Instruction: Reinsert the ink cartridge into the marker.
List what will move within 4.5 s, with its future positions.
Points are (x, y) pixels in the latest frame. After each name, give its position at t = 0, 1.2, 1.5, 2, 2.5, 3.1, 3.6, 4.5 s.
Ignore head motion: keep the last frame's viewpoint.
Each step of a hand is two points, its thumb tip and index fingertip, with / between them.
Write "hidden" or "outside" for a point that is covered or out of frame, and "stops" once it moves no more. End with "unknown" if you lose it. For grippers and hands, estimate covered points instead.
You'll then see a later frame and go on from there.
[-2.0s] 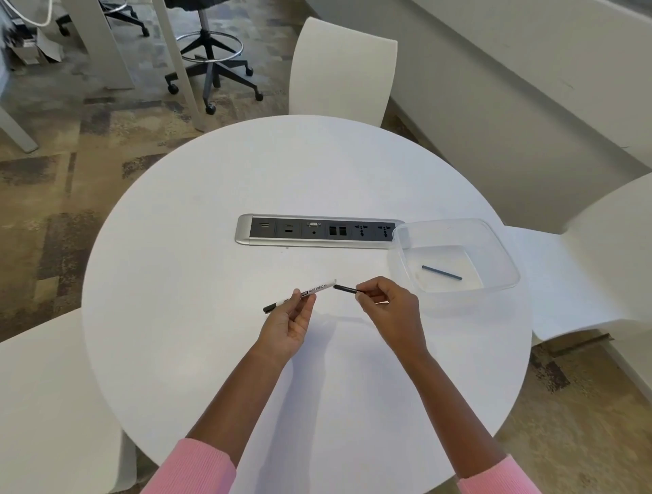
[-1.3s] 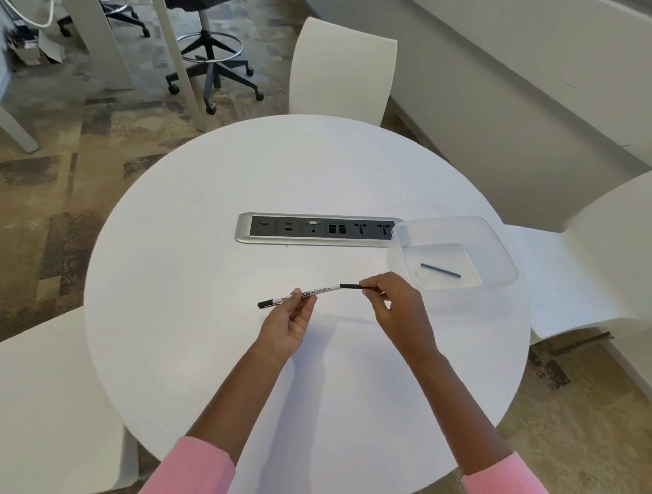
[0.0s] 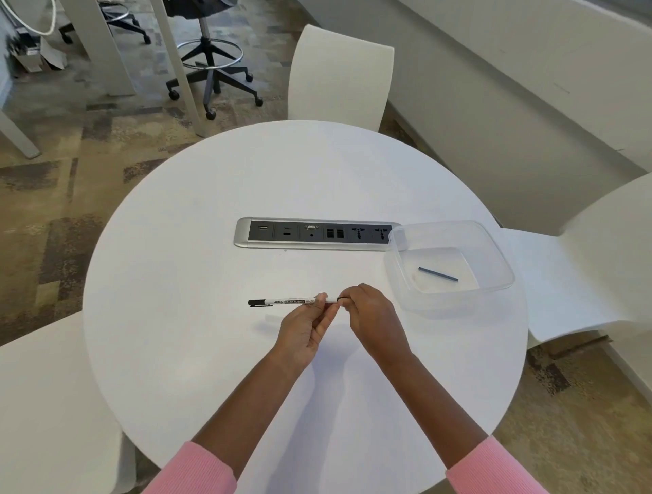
white marker with black cap: (293, 301) (293, 289) (302, 279) (300, 274) (301, 269) (304, 266) (298, 260) (298, 259)
left hand: (326, 297)/(330, 298) (330, 294)/(334, 295) (339, 291)/(346, 296) (336, 278)/(342, 280) (340, 274)/(346, 277) (340, 273)/(345, 274) (333, 262)/(341, 267) (332, 271)/(340, 275)
right hand: (346, 294)/(345, 298) (350, 299)/(350, 311) (350, 305)/(353, 316) (354, 288)/(353, 291) (362, 281)/(359, 294) (356, 277)/(352, 301) (351, 277)/(359, 286) (343, 286)/(350, 293)

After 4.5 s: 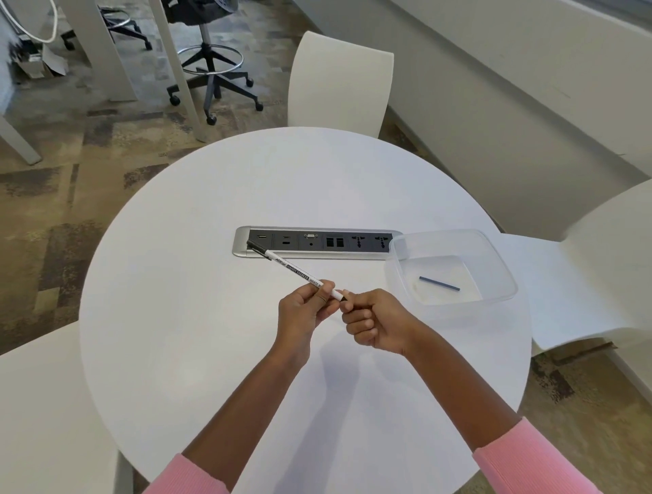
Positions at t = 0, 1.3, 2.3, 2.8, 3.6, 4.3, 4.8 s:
white marker with black cap: (296, 272) (289, 273) (286, 286) (273, 283) (287, 281) (280, 281) (287, 283)
left hand: (331, 284)/(339, 288) (326, 281)/(334, 285) (327, 287)/(330, 292) (314, 278)/(317, 281) (328, 284)/(330, 288) (319, 278)/(324, 287) (325, 284)/(331, 293)
right hand: (342, 299)/(350, 308) (343, 286)/(335, 314) (342, 293)/(347, 315) (350, 294)/(343, 288) (346, 293)/(345, 303) (337, 295)/(337, 292) (342, 292)/(347, 313)

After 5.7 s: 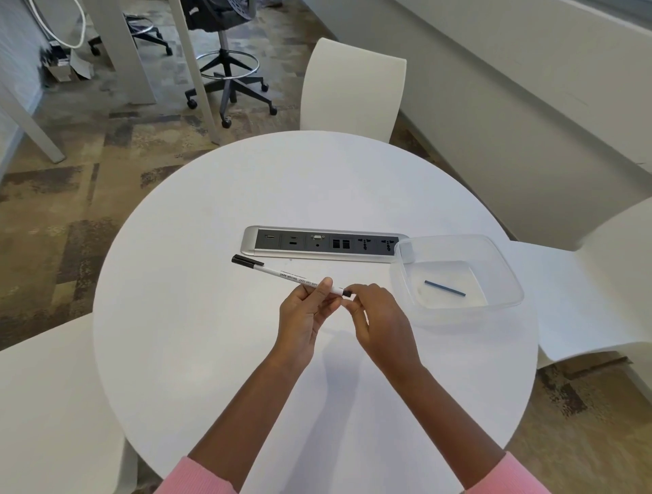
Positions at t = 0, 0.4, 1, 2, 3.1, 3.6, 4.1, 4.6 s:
white marker with black cap: (291, 277) (294, 285) (290, 284) (296, 291) (304, 299) (306, 300) (316, 302) (333, 307)
left hand: (330, 280)/(332, 288) (330, 289)/(334, 294) (326, 284)/(331, 286) (336, 302)/(339, 304) (345, 307)/(345, 312) (341, 307)/(345, 314) (344, 321)/(340, 326) (343, 327)/(340, 325)
right hand: (346, 299)/(347, 293) (348, 300)/(351, 314) (355, 286)/(345, 295) (350, 314)/(348, 329) (358, 318)/(358, 335) (376, 301)/(357, 335) (350, 325)/(341, 322) (336, 317)/(333, 318)

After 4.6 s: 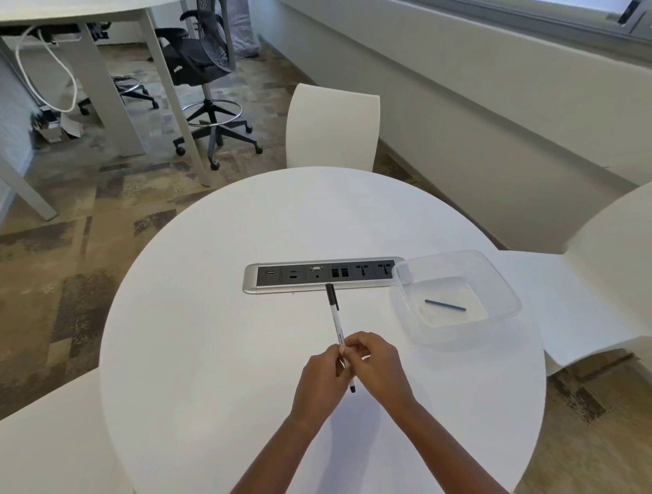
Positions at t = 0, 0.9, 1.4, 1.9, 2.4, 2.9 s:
white marker with black cap: (340, 337) (343, 346) (344, 347) (348, 353) stops
left hand: (352, 355)/(349, 354) (297, 353)/(285, 325) (295, 349)/(287, 364) (316, 339)/(308, 354) (327, 341)/(314, 351) (327, 343)/(314, 346)
right hand: (345, 347)/(342, 348) (345, 358)/(349, 351) (344, 357)/(349, 350) (358, 346)/(361, 339) (360, 345)/(363, 332) (365, 337)/(365, 336)

